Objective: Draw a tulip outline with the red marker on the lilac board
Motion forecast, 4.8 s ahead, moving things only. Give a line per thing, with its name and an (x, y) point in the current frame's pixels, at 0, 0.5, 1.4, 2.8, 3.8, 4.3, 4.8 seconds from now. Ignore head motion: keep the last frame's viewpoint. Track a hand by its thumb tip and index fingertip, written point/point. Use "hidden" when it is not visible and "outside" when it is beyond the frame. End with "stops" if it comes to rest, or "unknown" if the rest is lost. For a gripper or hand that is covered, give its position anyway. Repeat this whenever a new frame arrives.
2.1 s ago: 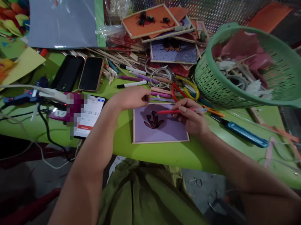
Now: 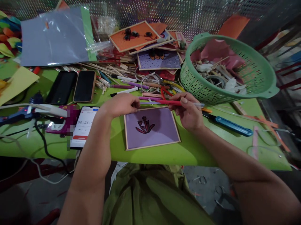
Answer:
red marker: (179, 103) (186, 115) (182, 115) (182, 115) (182, 116) (185, 116) (185, 115)
right hand: (179, 98)/(173, 101) (175, 116)/(180, 115) (169, 116)/(175, 117) (169, 115)/(175, 117) (169, 115)/(176, 117) (172, 117)/(177, 117) (172, 116)/(178, 116)

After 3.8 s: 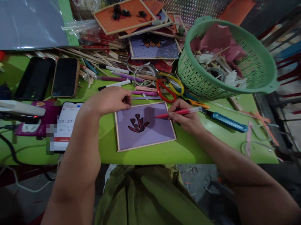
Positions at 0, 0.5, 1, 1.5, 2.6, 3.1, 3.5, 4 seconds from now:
red marker: (179, 113) (181, 113) (182, 112) (182, 110) (184, 111) (184, 110) (186, 107) (180, 112)
right hand: (164, 113)/(172, 114) (167, 115)/(173, 115) (167, 114)/(174, 114) (168, 111)/(174, 111) (171, 113)/(176, 112) (172, 111)/(176, 112) (173, 109)/(179, 110) (168, 111)/(172, 113)

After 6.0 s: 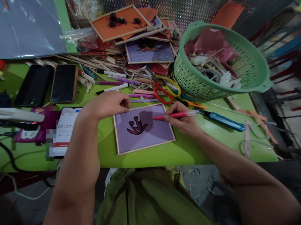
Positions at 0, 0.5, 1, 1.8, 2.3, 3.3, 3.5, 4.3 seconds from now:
red marker: (176, 115) (175, 116) (175, 116) (175, 116) (175, 117) (180, 115) (181, 115) (183, 112)
right hand: (161, 117)/(167, 117) (161, 117)/(166, 117) (161, 117)/(166, 117) (161, 118)/(165, 118) (162, 119)/(166, 120) (166, 121)/(171, 119) (168, 119)/(173, 118) (172, 116)/(176, 116)

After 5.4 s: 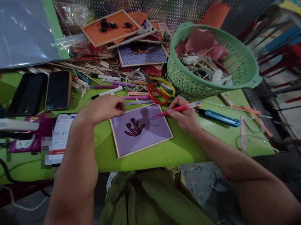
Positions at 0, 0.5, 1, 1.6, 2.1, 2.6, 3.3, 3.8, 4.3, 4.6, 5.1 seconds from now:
right hand: (166, 112)/(171, 112) (167, 114)/(173, 114) (167, 117)/(172, 117) (164, 112)/(170, 113) (166, 112)/(171, 113) (166, 112)/(170, 114) (168, 114)/(173, 116) (166, 118)/(173, 118) (165, 112)/(170, 113) stops

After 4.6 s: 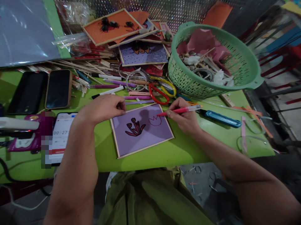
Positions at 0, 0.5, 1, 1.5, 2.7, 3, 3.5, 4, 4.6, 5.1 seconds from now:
right hand: (165, 113)/(170, 114) (165, 112)/(171, 114) (165, 113)/(171, 114) (165, 114)/(170, 115) (166, 112)/(170, 113) (166, 112)/(171, 113) (163, 115)/(170, 115) (161, 112)/(168, 114) (159, 114)/(167, 116) (159, 115)/(166, 117)

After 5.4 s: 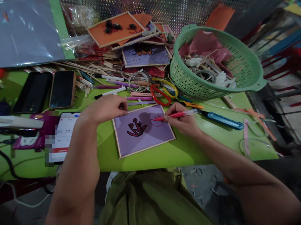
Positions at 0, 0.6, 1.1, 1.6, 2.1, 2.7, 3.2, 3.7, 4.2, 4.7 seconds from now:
right hand: (159, 117)/(167, 118) (160, 118)/(164, 118) (161, 117)/(165, 118) (160, 120)/(164, 119) (160, 120)/(164, 121) (160, 121)/(166, 122) (161, 121)/(167, 122) (160, 121)/(169, 122) (164, 122)/(170, 122) (168, 120)/(174, 119)

